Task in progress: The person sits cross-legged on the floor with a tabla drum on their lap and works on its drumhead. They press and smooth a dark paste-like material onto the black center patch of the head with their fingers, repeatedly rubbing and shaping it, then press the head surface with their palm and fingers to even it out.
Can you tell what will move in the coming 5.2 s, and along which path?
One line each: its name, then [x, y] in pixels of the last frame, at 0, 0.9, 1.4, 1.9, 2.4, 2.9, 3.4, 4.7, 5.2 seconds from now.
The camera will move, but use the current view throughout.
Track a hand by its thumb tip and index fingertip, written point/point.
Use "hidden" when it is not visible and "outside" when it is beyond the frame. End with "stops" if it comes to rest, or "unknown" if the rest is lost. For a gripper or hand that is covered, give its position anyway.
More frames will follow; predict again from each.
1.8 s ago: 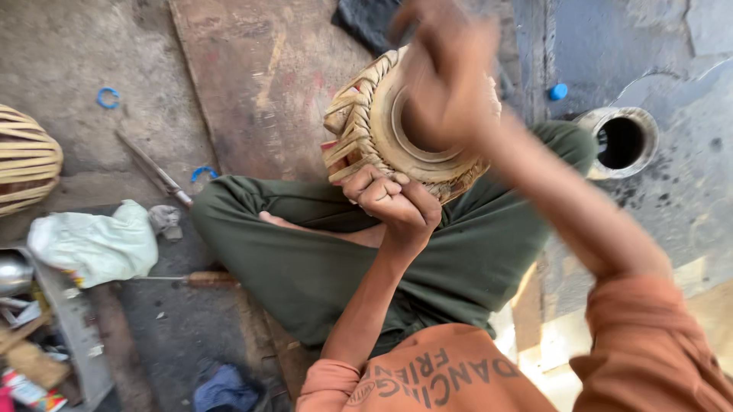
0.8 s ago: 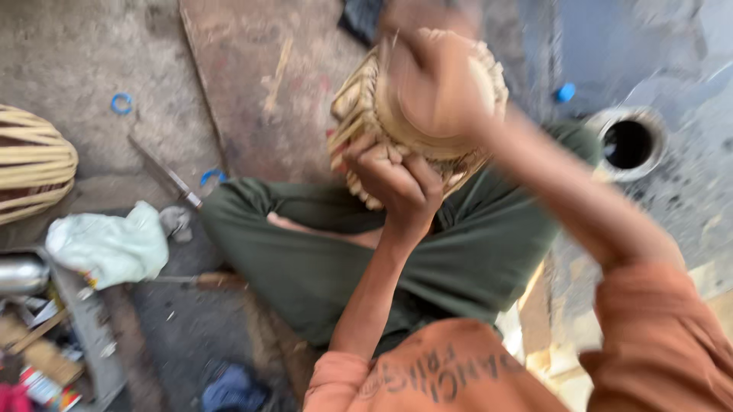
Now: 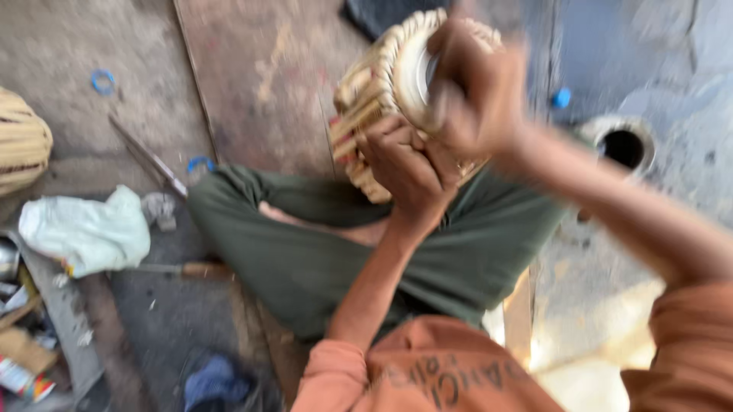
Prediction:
small tabla drum with black center patch: [417, 101] [406, 145] [411, 144] [408, 154] [394, 139] [394, 137] [395, 129] [404, 148] [395, 138]
smooth black polishing stone: hidden [455, 77] [387, 151] hidden hidden hidden hidden hidden hidden
left hand: [412, 140]/[410, 146] [410, 192]/[373, 181] [419, 132]/[381, 122] [425, 72]/[430, 61] [456, 75]/[455, 71] [445, 86]/[439, 83] [455, 98]/[452, 92] [410, 90]/[411, 79] [417, 95]/[420, 88]
right hand: [468, 27]/[457, 29] [470, 11]/[459, 47] [536, 18]/outside [433, 52]/[409, 34] [425, 46]/[406, 37] [424, 30]/[407, 34] [427, 34]/[413, 39] [427, 43]/[413, 38] [418, 34]/[407, 36]

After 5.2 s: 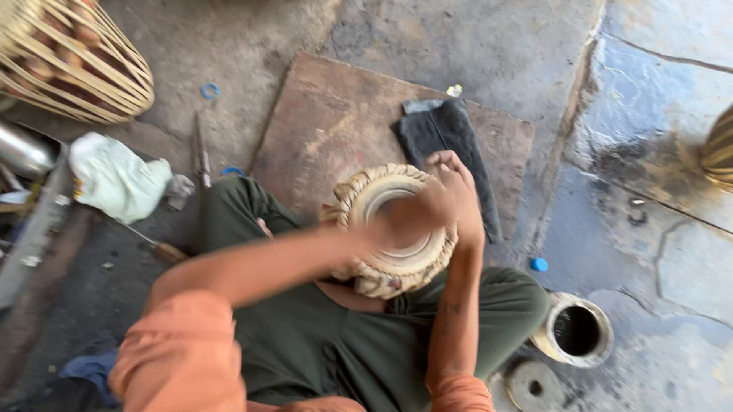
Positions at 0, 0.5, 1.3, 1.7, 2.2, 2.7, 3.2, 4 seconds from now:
small tabla drum with black center patch: [392, 229] [381, 223] [385, 223] [385, 218] [366, 203] [376, 210] stops
left hand: [423, 207]/[428, 203] [419, 227]/[424, 226] [431, 234]/[434, 237] [426, 221]/[430, 224] [416, 192]/[419, 197] [397, 160]/[401, 167] [390, 151]/[394, 158] [408, 144]/[409, 154]
right hand: [441, 168]/[433, 166] [430, 173]/[421, 170] [433, 174]/[426, 169] [447, 165]/[436, 172] [448, 161]/[436, 175] [456, 162]/[442, 174] [466, 160]/[444, 179] [470, 157]/[452, 177]

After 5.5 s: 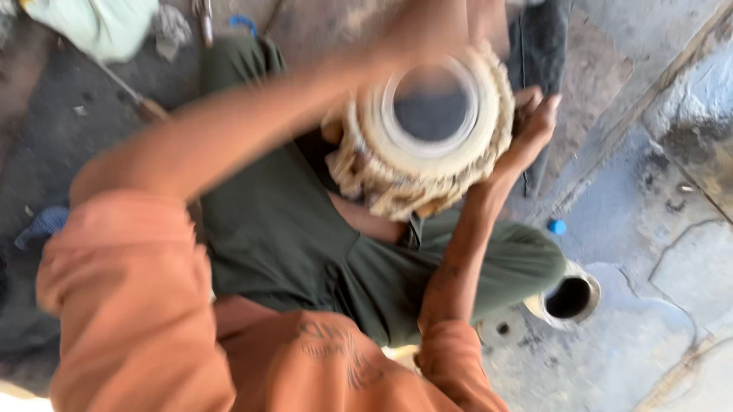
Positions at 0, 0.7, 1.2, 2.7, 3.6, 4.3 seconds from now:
small tabla drum with black center patch: [421, 128] [410, 109] [419, 136] [448, 172] hidden [428, 187]
smooth black polishing stone: hidden hidden hidden [423, 120] [411, 186] hidden
right hand: [557, 98]/[512, 115] [543, 102]/[511, 104] [552, 121]/[515, 139] [423, 241]/[521, 225] [384, 167]/[448, 142] [512, 172]/[553, 172]

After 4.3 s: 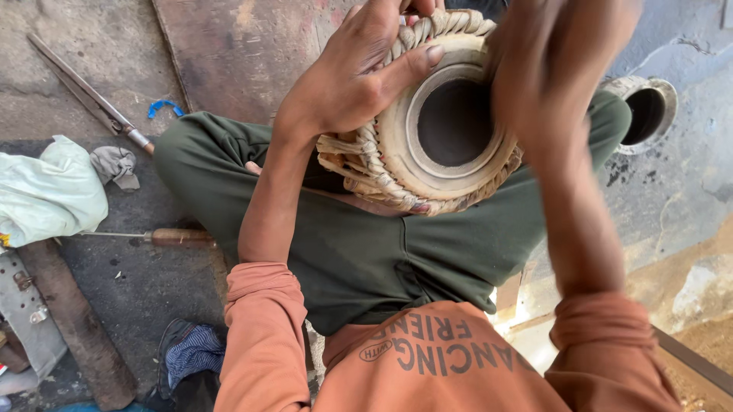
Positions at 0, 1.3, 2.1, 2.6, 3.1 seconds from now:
small tabla drum with black center patch: [433, 124] [429, 116] [427, 114] [438, 96] [432, 96]
left hand: [440, 52]/[428, 9] [404, 28]/[404, 18] [405, 32]/[399, 13] [403, 38]/[402, 12] [401, 35]/[394, 13]

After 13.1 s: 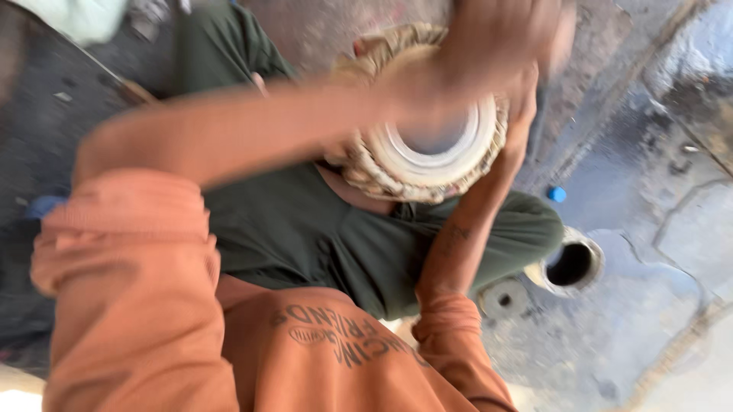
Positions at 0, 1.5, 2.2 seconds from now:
small tabla drum with black center patch: [421, 124] [413, 115] [412, 113]
right hand: [521, 60]/[493, 56] [507, 54]/[479, 60] [507, 54]/[481, 65]

